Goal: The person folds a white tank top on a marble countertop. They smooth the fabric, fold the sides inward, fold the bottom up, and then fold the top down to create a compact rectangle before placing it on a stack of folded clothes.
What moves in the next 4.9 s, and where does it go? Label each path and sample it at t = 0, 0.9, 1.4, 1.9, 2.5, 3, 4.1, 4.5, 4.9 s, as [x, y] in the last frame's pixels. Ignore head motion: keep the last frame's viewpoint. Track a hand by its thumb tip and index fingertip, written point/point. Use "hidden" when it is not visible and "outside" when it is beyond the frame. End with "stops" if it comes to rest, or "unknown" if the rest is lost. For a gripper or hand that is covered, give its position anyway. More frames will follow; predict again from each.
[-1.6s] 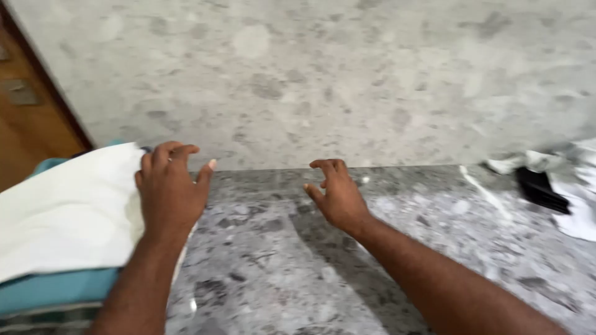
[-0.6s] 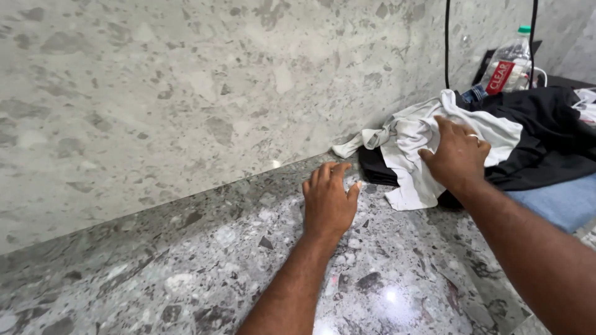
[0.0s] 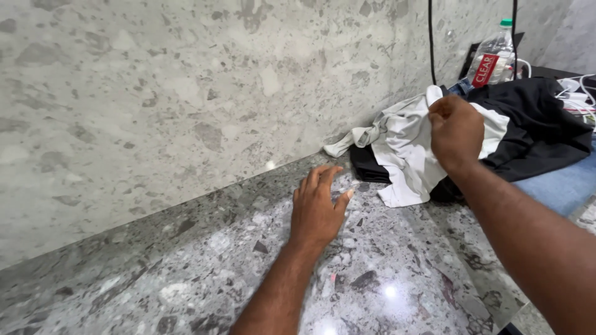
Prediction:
white tank top: [419, 144] [180, 249] [164, 281] [165, 278] [159, 271] [142, 273] [157, 294] [159, 295] [135, 283]
left hand: [351, 195]/[339, 168] [123, 270]/[126, 272] [41, 290]/[55, 288] [86, 309]/[71, 274] [13, 325]/[7, 307] outside/[140, 319] outside outside/[15, 299] outside
right hand: [429, 113]/[430, 109] [188, 171]/[189, 156] [217, 245]/[217, 224] [201, 280]/[200, 249] [260, 234]/[260, 217] [213, 276]/[213, 262] [241, 275]/[238, 259] [245, 230]/[248, 235] [286, 206]/[269, 197]

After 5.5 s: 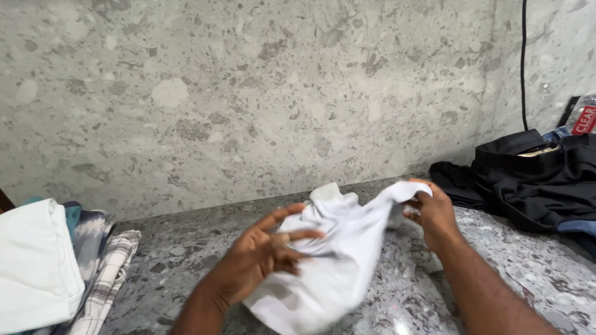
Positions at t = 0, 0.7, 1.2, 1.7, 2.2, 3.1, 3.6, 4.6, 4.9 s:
white tank top: [331, 261] [339, 272] [324, 282] [300, 255] [299, 260] [289, 258] [290, 257] [312, 262] [313, 265]
left hand: [285, 230]/[300, 207] [290, 234]/[297, 237] [301, 229]/[291, 213] [203, 210]/[179, 197] [216, 247]/[204, 228] [281, 262]/[257, 233] [289, 260]/[269, 226] [301, 269]/[281, 235] [300, 268]/[291, 241]
right hand: [420, 191]/[410, 184] [353, 232]/[349, 190] [319, 249]/[310, 212] [349, 215]/[362, 179] [332, 234]/[327, 199] [362, 230]/[357, 199] [348, 245]/[342, 235] [416, 290]/[418, 286] [362, 319]/[367, 299]

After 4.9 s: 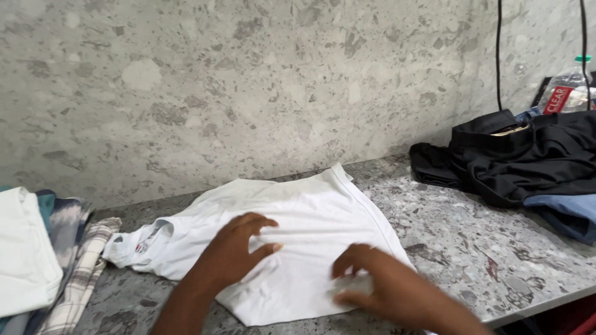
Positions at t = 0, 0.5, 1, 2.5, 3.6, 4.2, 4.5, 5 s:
white tank top: [291, 244] [269, 238] [268, 233] [278, 258] [272, 263] [271, 251] [272, 254] [280, 245]
left hand: [279, 248]/[270, 223] [244, 294]/[249, 266] [172, 242]/[177, 233] outside [255, 324]/[232, 284] [263, 204]/[265, 187] [264, 200]/[264, 194] [257, 195]/[251, 181]
right hand: [337, 291]/[342, 273] [301, 282]/[305, 270] [359, 280]/[349, 256] [416, 304]/[409, 295] [353, 301]/[349, 260] [332, 179]/[331, 176] [342, 184]/[352, 179] [354, 184]/[353, 176]

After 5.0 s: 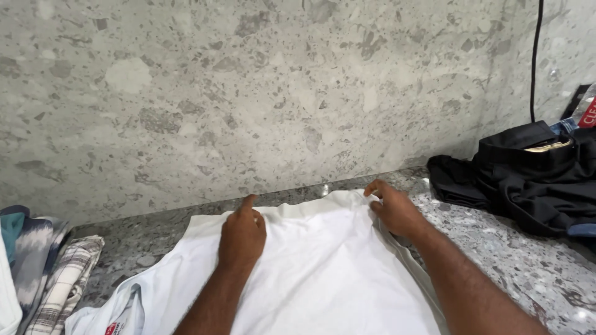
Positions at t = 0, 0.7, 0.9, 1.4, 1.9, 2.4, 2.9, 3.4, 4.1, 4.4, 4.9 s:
white tank top: [284, 274] [278, 284] [280, 286] [284, 285] [290, 277] [284, 275] [284, 274] [275, 268] [277, 273] [279, 267] [286, 263]
left hand: [260, 217]/[253, 199] [289, 234]/[267, 211] [282, 236]/[266, 210] [292, 234]/[267, 211] [294, 232]/[272, 207] [338, 254]/[321, 224] [339, 252]/[320, 223] [366, 212]/[363, 197] [370, 213]/[358, 192] [376, 219]/[361, 197] [379, 218]/[362, 197]
right hand: [370, 204]/[369, 194] [335, 202]/[331, 187] [279, 232]/[279, 213] [334, 215]/[354, 190] [396, 205]/[410, 209] [381, 209]/[382, 213] [380, 219]/[389, 202] [381, 209]/[384, 197] [391, 216]/[392, 201] [373, 291]/[390, 244] [397, 334]/[406, 269]

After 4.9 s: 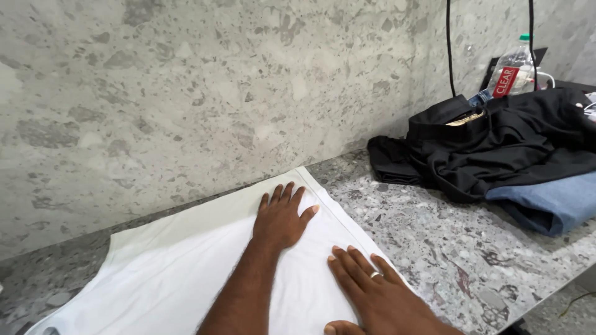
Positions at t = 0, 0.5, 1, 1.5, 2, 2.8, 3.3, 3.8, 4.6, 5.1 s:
white tank top: [219, 274] [233, 295] [221, 310] [236, 295] [251, 272] [253, 275] [247, 271] [246, 272] [242, 278] [248, 281]
left hand: [316, 209]/[299, 189] [281, 215]/[270, 197] [187, 298]/[159, 266] [219, 280]/[190, 252] [226, 230]/[205, 210] [85, 322]/[68, 310] outside/[31, 325] outside outside outside
right hand: [335, 325]/[338, 259] [336, 317]/[334, 248] [236, 293]/[242, 246] [275, 280]/[272, 239] [298, 198]/[307, 173] [222, 234]/[224, 210] [164, 287]/[174, 275] [165, 289]/[175, 275] [164, 289]/[174, 275] [162, 289]/[170, 270]

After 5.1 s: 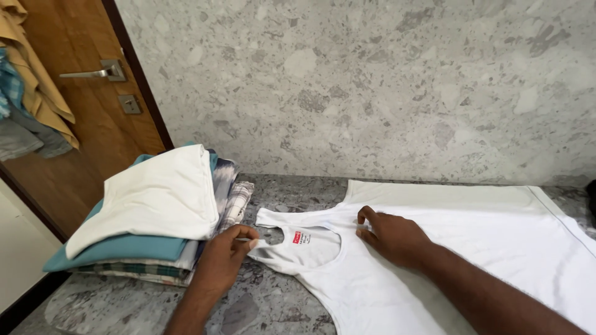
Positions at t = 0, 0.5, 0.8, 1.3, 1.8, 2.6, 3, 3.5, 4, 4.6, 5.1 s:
white tank top: [433, 261] [434, 266] [434, 265] [435, 267] [436, 270] [442, 279] [437, 269] [418, 268] [432, 271] [434, 281] [434, 281]
left hand: [255, 242]/[254, 240] [249, 249]/[252, 244] [232, 253]/[237, 250] [242, 260]/[228, 263] [313, 240]/[306, 218] [381, 226]/[370, 202] [435, 237]/[402, 202] [398, 231]/[374, 199] [385, 328]/[361, 265] outside/[389, 291] outside
right hand: [359, 232]/[364, 221] [356, 233]/[366, 223] [355, 234]/[366, 224] [355, 234]/[367, 226] [360, 235]/[365, 223] [424, 219]/[431, 200] [503, 231]/[520, 208] [490, 227]/[510, 205] [490, 327]/[509, 280] outside/[543, 305] outside

